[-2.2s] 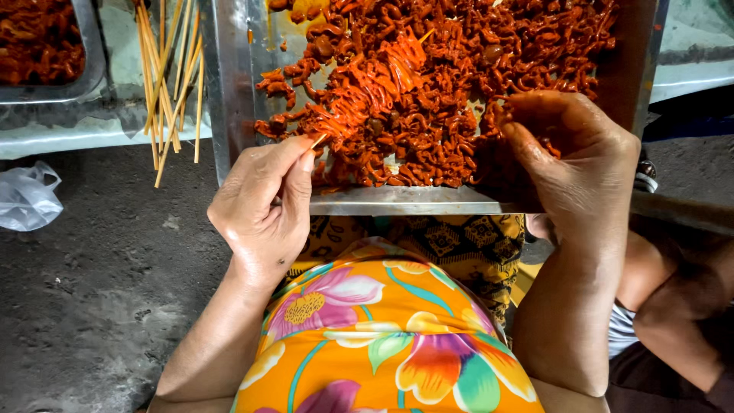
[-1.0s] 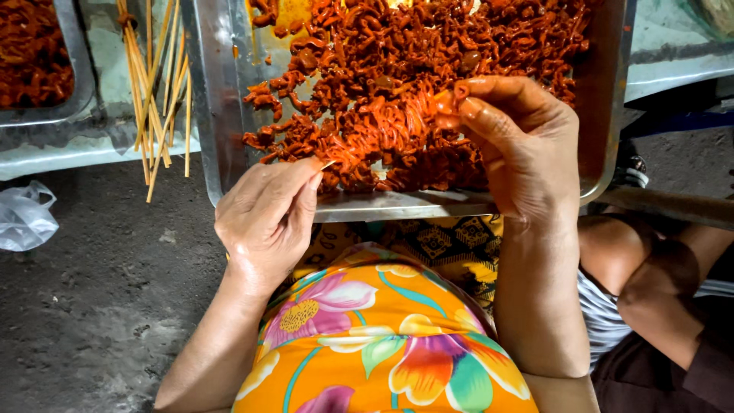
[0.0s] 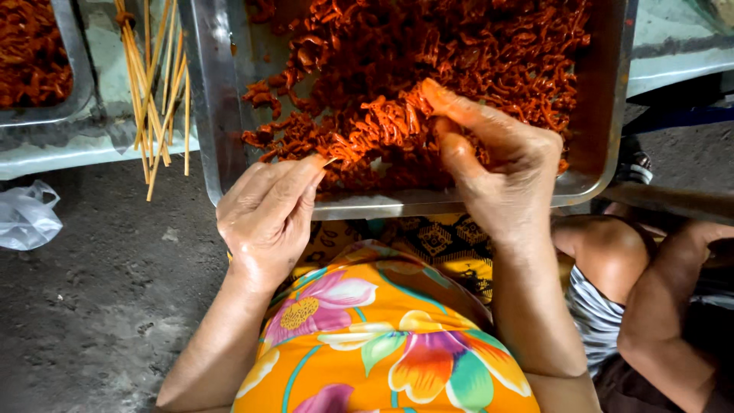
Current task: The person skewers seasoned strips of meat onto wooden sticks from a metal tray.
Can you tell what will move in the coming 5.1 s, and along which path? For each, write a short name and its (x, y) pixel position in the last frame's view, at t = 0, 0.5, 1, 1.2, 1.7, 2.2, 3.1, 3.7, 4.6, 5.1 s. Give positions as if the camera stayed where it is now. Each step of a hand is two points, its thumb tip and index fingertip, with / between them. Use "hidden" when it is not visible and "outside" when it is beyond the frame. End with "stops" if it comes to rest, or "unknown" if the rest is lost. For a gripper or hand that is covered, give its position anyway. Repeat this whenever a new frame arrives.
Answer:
wooden skewer loaded with red meat: (381, 125) (376, 114) (371, 111) (367, 112) (358, 110) (361, 117) (371, 115) stops
left hand: (319, 171)/(315, 158) (309, 166)/(302, 157) (304, 165)/(297, 159) (301, 161)/(297, 154) (298, 162)/(291, 154) (301, 167)/(293, 159) (306, 165)/(301, 157) stops
right hand: (451, 128)/(441, 93) (459, 127)/(463, 105) (443, 140)/(450, 125) (458, 148)/(462, 131) (503, 137)/(508, 115) (517, 71)/(539, 31) (519, 144)/(529, 135) (495, 111)/(502, 99) (470, 134)/(481, 122) (514, 129)/(526, 122)

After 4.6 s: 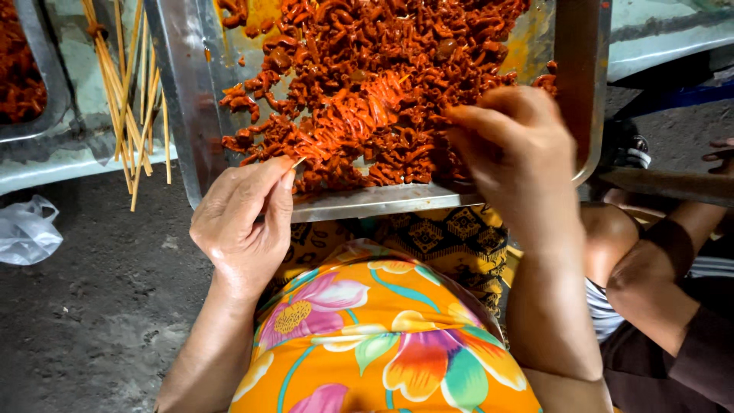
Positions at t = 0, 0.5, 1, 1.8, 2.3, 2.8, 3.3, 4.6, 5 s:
wooden skewer loaded with red meat: (353, 116) (354, 116) (353, 116) (349, 118) (345, 118) (353, 118) (351, 123) (376, 141) (375, 138)
red seasoned meat strip: hidden hidden hidden hidden hidden (504, 101) (474, 121) (431, 115) (423, 114)
left hand: (289, 168)/(283, 162) (289, 168)/(284, 162) (290, 168)/(282, 162) (286, 169)/(278, 163) (284, 169)/(276, 161) (290, 167)/(282, 162) (290, 171)/(282, 165) (307, 180)/(303, 173) (308, 179)/(302, 172)
right hand: (453, 128)/(463, 116) (498, 121)/(509, 113) (452, 162)/(462, 145) (518, 140)/(528, 119) (502, 108)/(506, 81) (513, 108)/(519, 96) (495, 125)/(492, 103) (452, 119)/(453, 100) (446, 131)/(450, 111)

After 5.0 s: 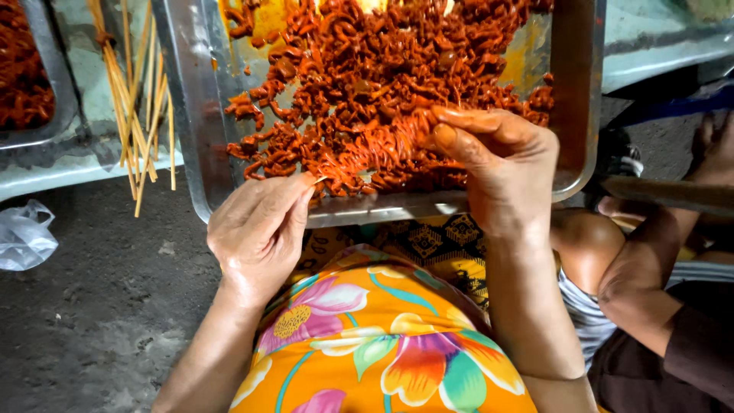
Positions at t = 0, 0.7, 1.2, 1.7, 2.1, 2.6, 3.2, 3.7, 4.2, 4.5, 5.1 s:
wooden skewer loaded with red meat: (376, 145) (367, 136) (363, 133) (360, 131) (361, 129) (360, 132) (354, 130) (346, 118) (349, 122) (348, 122) (324, 111)
left hand: (310, 184)/(305, 177) (304, 182)/(297, 175) (303, 182)/(296, 174) (300, 181)/(293, 173) (301, 179)/(294, 173) (298, 182)/(291, 177) (296, 186)/(287, 176) (285, 176)/(275, 166) (289, 178)/(279, 169) (287, 178)/(277, 168) (265, 179)/(257, 169)
right hand: (444, 138)/(449, 119) (522, 116)/(535, 88) (453, 138)/(458, 116) (515, 131)/(518, 122) (496, 127)/(506, 101) (481, 146)/(487, 131) (470, 66)/(475, 48) (497, 151)/(500, 132) (422, 149)/(428, 134) (472, 139)/(471, 123) (434, 159)/(437, 142)

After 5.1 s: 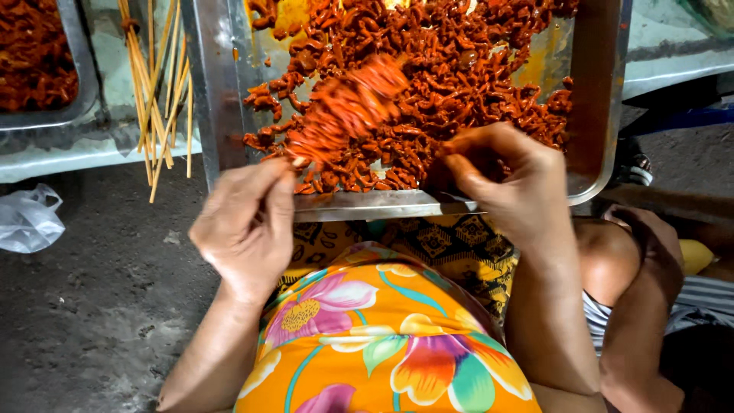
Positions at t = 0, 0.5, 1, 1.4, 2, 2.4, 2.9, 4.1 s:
wooden skewer loaded with red meat: (347, 108) (326, 99) (391, 162) (398, 155) (401, 152) (402, 151) (397, 150) (408, 115)
red seasoned meat strip: (443, 154) (459, 149) (466, 127) (459, 127) (449, 126) (453, 127) (439, 129) hidden
left hand: (285, 173)/(278, 162) (271, 167)/(262, 156) (323, 195)/(322, 189) (325, 194)/(324, 185) (328, 191)/(325, 185) (335, 191)/(330, 184) (336, 186)/(329, 178) (325, 177)/(320, 165)
right hand: (452, 161)/(456, 144) (477, 151)/(470, 132) (493, 128)/(493, 112) (481, 128)/(483, 110) (468, 133)/(482, 115) (477, 130)/(479, 112) (461, 126)/(466, 113) (464, 128)/(459, 107)

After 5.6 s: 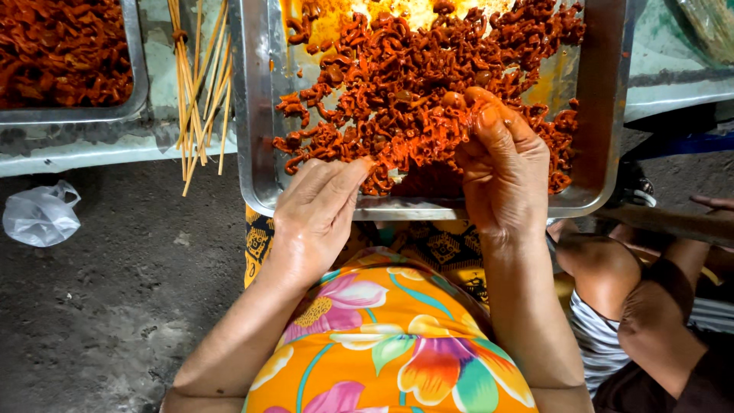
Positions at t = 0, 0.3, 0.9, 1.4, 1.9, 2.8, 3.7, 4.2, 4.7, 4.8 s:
wooden skewer loaded with red meat: (419, 138) (416, 136) (395, 104) (225, 103) (10, 86) outside outside hidden hidden hidden
left hand: (362, 181)/(366, 160) (361, 179)/(365, 158) (337, 162)/(341, 151) (238, 157)/(236, 141) (63, 129)/(55, 124) (193, 113)/(188, 106) (305, 120)/(305, 105) unknown
right hand: (487, 115)/(477, 94) (483, 116)/(474, 95) (461, 134)/(457, 101) (454, 170)/(453, 150) (489, 154)/(490, 138) (483, 161)/(481, 149) (400, 192)/(404, 170) (372, 218)/(378, 202) (376, 207)/(383, 203) (371, 208)/(375, 201)

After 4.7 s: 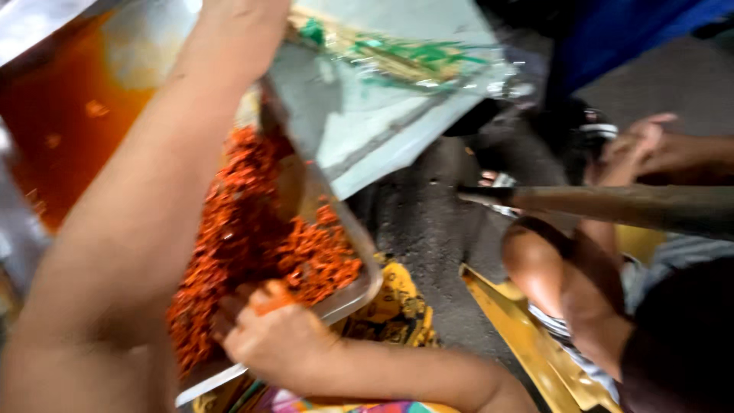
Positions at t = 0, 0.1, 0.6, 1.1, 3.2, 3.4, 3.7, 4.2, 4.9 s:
bare wooden skewer: hidden hidden hidden hidden hidden hidden (173, 53) outside outside
left hand: (261, 21)/(263, 18) (263, 12)/(265, 13) outside outside unknown
right hand: (232, 344)/(240, 334) (229, 345)/(234, 334) (216, 322)/(211, 308) (210, 304)/(206, 291) (211, 309)/(217, 294) (204, 312)/(212, 295) (216, 301)/(221, 281) (214, 304)/(214, 290) (202, 313)/(198, 299)

